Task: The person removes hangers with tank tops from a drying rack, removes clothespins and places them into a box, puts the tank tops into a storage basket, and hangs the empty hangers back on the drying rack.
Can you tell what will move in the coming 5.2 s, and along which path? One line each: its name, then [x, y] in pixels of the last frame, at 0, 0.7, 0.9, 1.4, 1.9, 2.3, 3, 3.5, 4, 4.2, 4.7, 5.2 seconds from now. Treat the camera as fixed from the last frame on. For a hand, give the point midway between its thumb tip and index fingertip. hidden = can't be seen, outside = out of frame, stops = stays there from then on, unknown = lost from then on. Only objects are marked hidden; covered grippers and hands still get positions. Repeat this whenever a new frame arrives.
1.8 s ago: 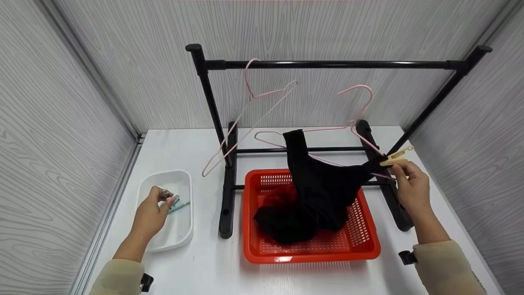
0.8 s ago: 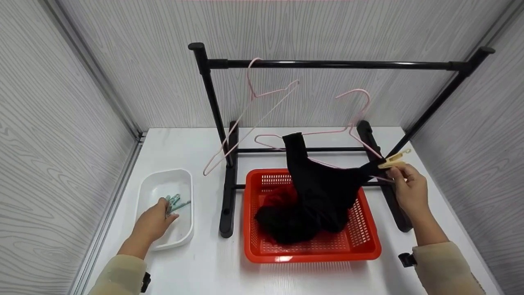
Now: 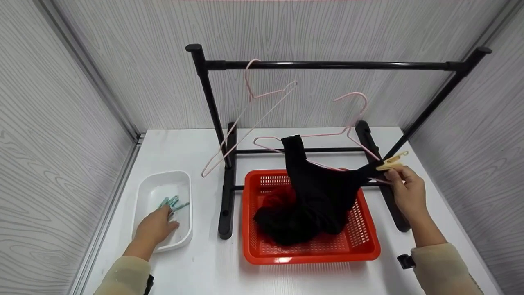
grey clothespin: [171, 216] [174, 216] [174, 216] [171, 220] [166, 226] stops
left hand: [173, 215] [173, 218] [174, 217] [173, 207] [174, 180] [182, 164] [207, 148] [236, 140] [264, 141] [279, 140] [303, 136] [336, 144]

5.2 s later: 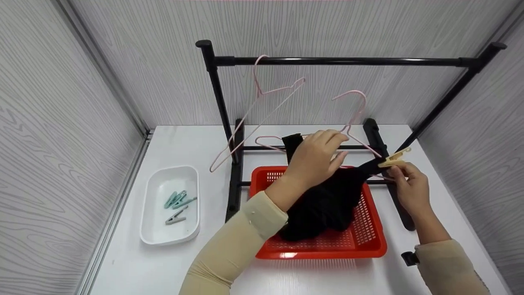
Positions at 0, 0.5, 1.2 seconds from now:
pink wire hanger: [348, 129] [345, 130] [337, 132]
black tank top: [331, 198] [337, 202] [341, 208]
left hand: [343, 140] [371, 146] [385, 152]

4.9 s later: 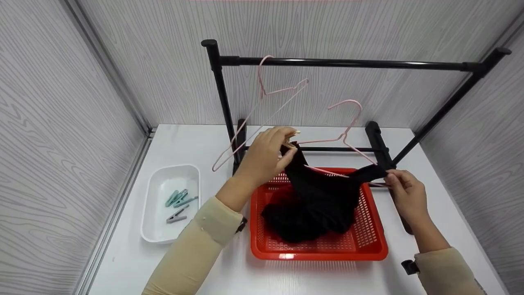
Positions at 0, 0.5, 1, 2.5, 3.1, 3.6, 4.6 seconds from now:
yellow clothespin: [291, 139] [238, 140] [216, 144] [186, 182] [182, 196] hidden hidden
left hand: [292, 135] [240, 135] [218, 139] [184, 179] [181, 194] [181, 197] [183, 191]

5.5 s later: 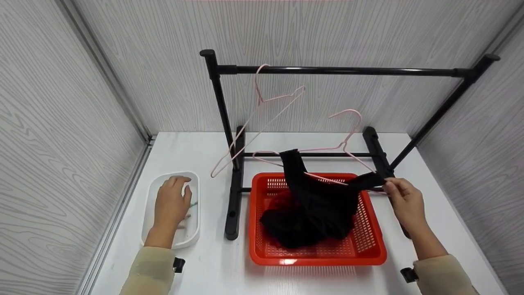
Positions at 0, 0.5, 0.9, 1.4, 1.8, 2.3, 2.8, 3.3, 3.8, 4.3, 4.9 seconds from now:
black tank top: [324, 204] [325, 204] [325, 204] [325, 204] [324, 204] [324, 204] [323, 205] [322, 206] [322, 206] [320, 202] [314, 196]
left hand: [186, 178] [194, 154] [210, 151] [231, 143] [256, 146] [276, 148] [284, 151] [285, 154] [281, 153] [273, 146] [254, 137]

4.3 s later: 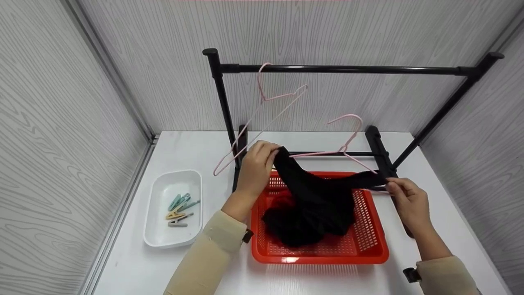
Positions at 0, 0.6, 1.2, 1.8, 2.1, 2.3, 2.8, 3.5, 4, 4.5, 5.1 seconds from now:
black tank top: [322, 201] [316, 195] [314, 192] [315, 195] [316, 197] [316, 199] [319, 203] [320, 207] stops
left hand: [275, 145] [256, 135] [246, 138] [246, 147] [247, 151] [249, 154] [263, 168] [279, 192] [282, 202] [285, 195] [279, 161]

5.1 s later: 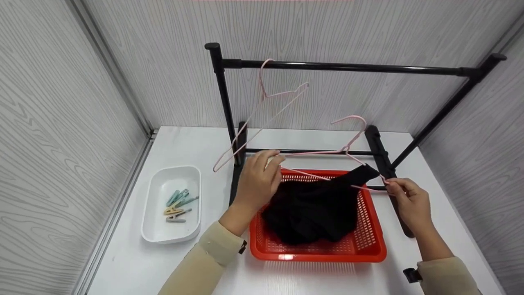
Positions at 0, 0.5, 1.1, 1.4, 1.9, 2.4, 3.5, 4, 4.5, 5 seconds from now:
pink wire hanger: [346, 150] [345, 150] [343, 150] [342, 151] [340, 152] [337, 151] [335, 152] [331, 151] stops
left hand: [279, 158] [282, 148] [280, 153] [278, 154] [277, 156] [276, 157] [274, 158] [271, 158] [269, 157] [267, 155]
right hand: [384, 179] [384, 179] [382, 178] [381, 178] [381, 176] [386, 162] [370, 165] [381, 163] [390, 166] [394, 168]

